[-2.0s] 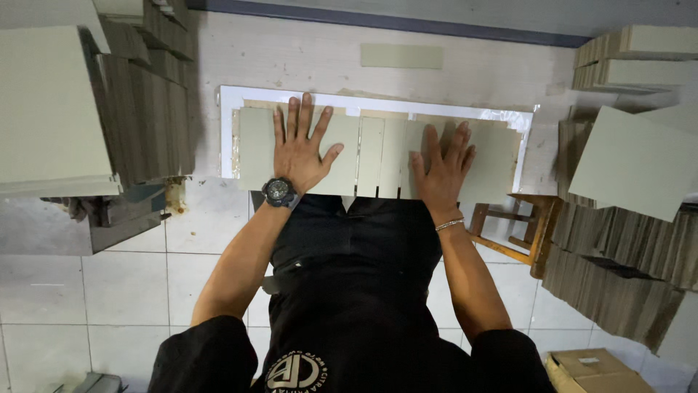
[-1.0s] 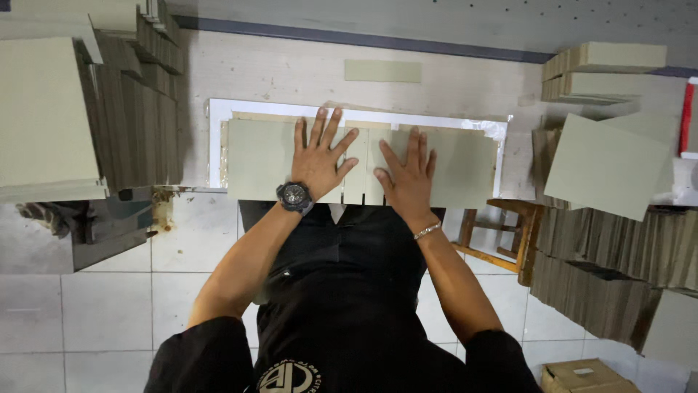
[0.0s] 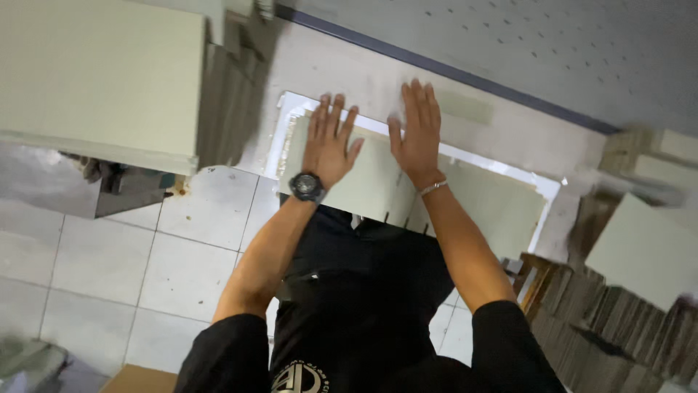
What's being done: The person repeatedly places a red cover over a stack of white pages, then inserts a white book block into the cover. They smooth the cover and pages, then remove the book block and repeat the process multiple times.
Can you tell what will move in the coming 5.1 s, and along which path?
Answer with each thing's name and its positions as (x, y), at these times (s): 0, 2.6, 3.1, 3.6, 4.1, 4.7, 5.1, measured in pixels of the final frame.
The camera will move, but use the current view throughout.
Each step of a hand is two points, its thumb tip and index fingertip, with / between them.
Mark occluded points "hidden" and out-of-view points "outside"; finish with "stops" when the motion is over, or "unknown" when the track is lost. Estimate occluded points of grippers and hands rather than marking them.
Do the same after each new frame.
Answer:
red cover sheet with white back: hidden (446, 204) (412, 197) (415, 194) (411, 190) stops
left hand: (363, 138)/(358, 107) (287, 138)/(288, 130) (284, 133)/(295, 115) (293, 131)/(304, 114) (287, 131)/(297, 116) (287, 131)/(296, 114) (317, 135)/(300, 115)
right hand: (389, 114)/(403, 85) (614, 238)/(627, 243) (546, 234)/(552, 214) (543, 231)/(550, 212) (529, 216)/(538, 198) (522, 209)/(534, 192) (523, 212)/(561, 191)

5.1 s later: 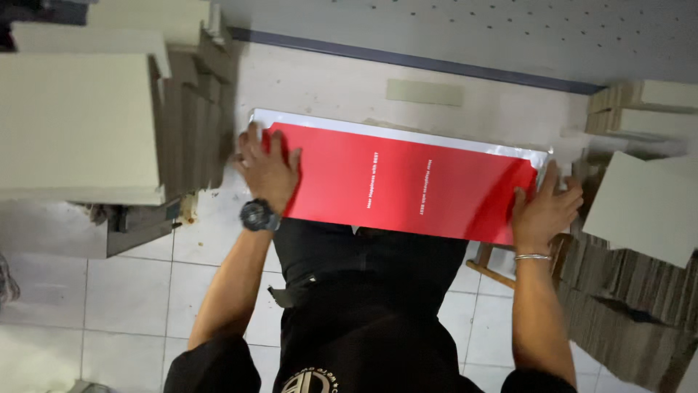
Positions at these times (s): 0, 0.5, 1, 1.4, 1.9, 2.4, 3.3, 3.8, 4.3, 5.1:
red cover sheet with white back: (399, 183) (397, 180) (397, 180) (397, 180) (397, 180) (397, 175) (480, 82) (523, 33) stops
narrow grey spine strip: (424, 93) (424, 93) (424, 93) (424, 93) (424, 93) (424, 93) (424, 93) (422, 90) (420, 161) (411, 197)
narrow grey spine strip: hidden hidden hidden hidden hidden hidden hidden hidden (405, 162) (392, 188)
left hand: (298, 150)/(279, 133) (294, 147)/(277, 130) (291, 147)/(275, 131) (292, 147)/(276, 130) (293, 146)/(274, 131) (326, 220)/(324, 178) unknown
right hand: (519, 190)/(552, 163) (307, 172)/(331, 135) (489, 176)/(529, 154) (367, 171)/(393, 141) (371, 175)/(399, 144) (453, 238)/(477, 204) (614, 18)/outside (433, 103)/(442, 84) (428, 170)/(425, 175) (421, 212)/(436, 196)

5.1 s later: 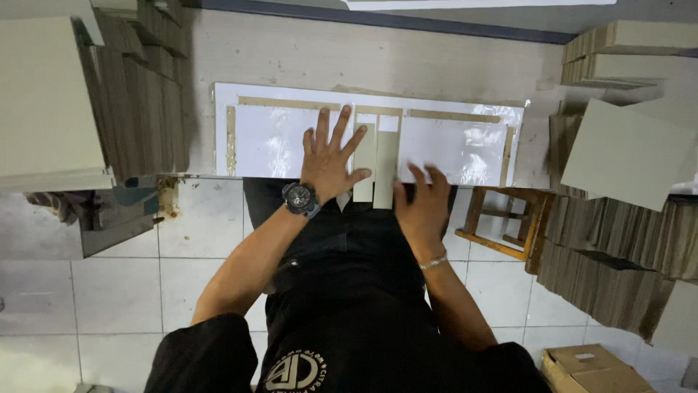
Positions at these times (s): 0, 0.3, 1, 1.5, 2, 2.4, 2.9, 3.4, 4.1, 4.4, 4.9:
narrow grey spine strip: (385, 169) (385, 162) (388, 155) stops
large grey board panel: (626, 154) (626, 154) (626, 154) (639, 159) outside outside (553, 208) (457, 165) (437, 157) (440, 153) (451, 160)
large grey board panel: hidden hidden hidden hidden (664, 145) (636, 168) (429, 89) (297, 159) (294, 150) stops
left hand: (369, 172)/(364, 128) (369, 168)/(365, 122) (400, 160)/(407, 113) (560, 175)/(587, 156) (624, 193)/(644, 144) (585, 198)/(590, 192) (406, 123)/(446, 106) (310, 194)/(331, 181) (304, 184)/(327, 172) (304, 183)/(328, 170) (341, 171)/(342, 142)
right hand: (396, 183)/(410, 167) (380, 159)/(389, 133) (463, 165)/(501, 138) (617, 198)/(641, 172) (672, 290)/(691, 290) outside (533, 235)/(534, 208) (442, 186)/(425, 169) (364, 179)/(368, 142) (338, 161)/(345, 123) (409, 150)/(425, 122)

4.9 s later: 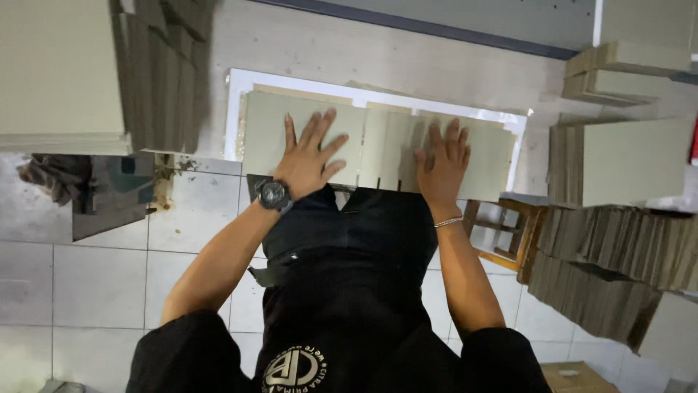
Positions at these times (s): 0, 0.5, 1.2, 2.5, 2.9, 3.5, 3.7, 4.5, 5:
red cover sheet with white back: hidden hidden outside (510, 7) (424, 149) (388, 151) (388, 153) (378, 152) (381, 151)
left hand: (346, 162)/(349, 133) (358, 134)/(354, 94) (348, 122)/(338, 88) (326, 47)/(294, 40) (263, 114)/(258, 89) (250, 122)/(251, 96) (250, 121)/(254, 95) (246, 120)/(248, 98) (279, 116)/(255, 93)
right hand: (413, 147)/(432, 120) (422, 148)/(443, 124) outside unknown

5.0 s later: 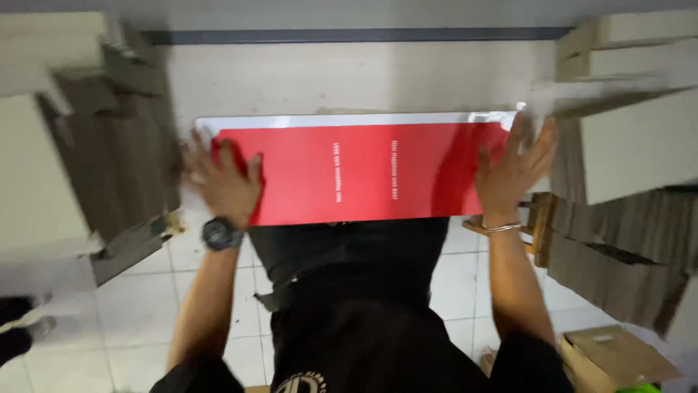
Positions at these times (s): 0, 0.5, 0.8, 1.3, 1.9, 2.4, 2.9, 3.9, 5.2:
narrow grey spine strip: hidden hidden hidden hidden hidden hidden (381, 104) outside outside
narrow grey spine strip: hidden hidden hidden hidden hidden hidden (341, 107) outside outside
large grey board panel: hidden hidden hidden hidden hidden hidden (479, 92) outside outside
large grey board panel: hidden hidden hidden hidden hidden hidden (243, 112) outside outside
red cover sheet with white back: (365, 171) (364, 170) (364, 170) (364, 170) (364, 170) (360, 175) (367, 87) outside outside
bundle of narrow grey strips: hidden hidden hidden hidden hidden hidden hidden (60, 33) (76, 40)
left hand: (256, 155)/(226, 138) (241, 154)/(222, 138) (240, 154)/(221, 139) (240, 155)/(222, 138) (252, 175)/(218, 148) (264, 207)/(274, 184) (193, 82)/(176, 62) (199, 150)/(169, 125) (209, 214)/(195, 190)
right hand: (474, 143)/(511, 115) (295, 166)/(308, 131) (453, 151)/(484, 122) (325, 163)/(346, 128) (370, 181)/(405, 140) (474, 198)/(469, 180) (559, 59)/(576, 57) (155, 31)/(154, 9) (89, 30)/(145, 1)

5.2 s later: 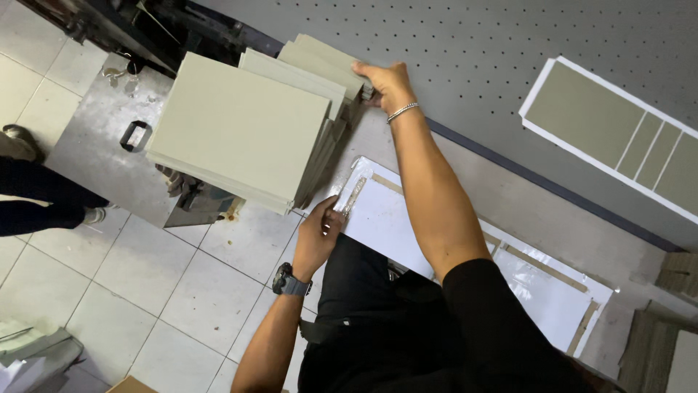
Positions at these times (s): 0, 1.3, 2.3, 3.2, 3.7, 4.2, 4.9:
bundle of narrow grey strips: (333, 66) (349, 70) (506, 181) (517, 181) (526, 183) stops
narrow grey spine strip: hidden hidden hidden (563, 173) (524, 278) (467, 270) (477, 267)
narrow grey spine strip: hidden hidden hidden hidden (528, 173) (447, 258) (457, 255)
left hand: (336, 220)/(336, 196) (330, 236)/(326, 213) (415, 206)/(421, 186) (488, 177)/(495, 152) (505, 178)/(517, 155) (441, 264)/(426, 268) (457, 274)/(468, 235)
right hand: (350, 66)/(384, 66) (365, 68)/(421, 53) (531, 185)/(583, 178) (564, 197)/(577, 187) (532, 290)/(531, 283) (473, 278)/(472, 282) (469, 270)/(485, 250)

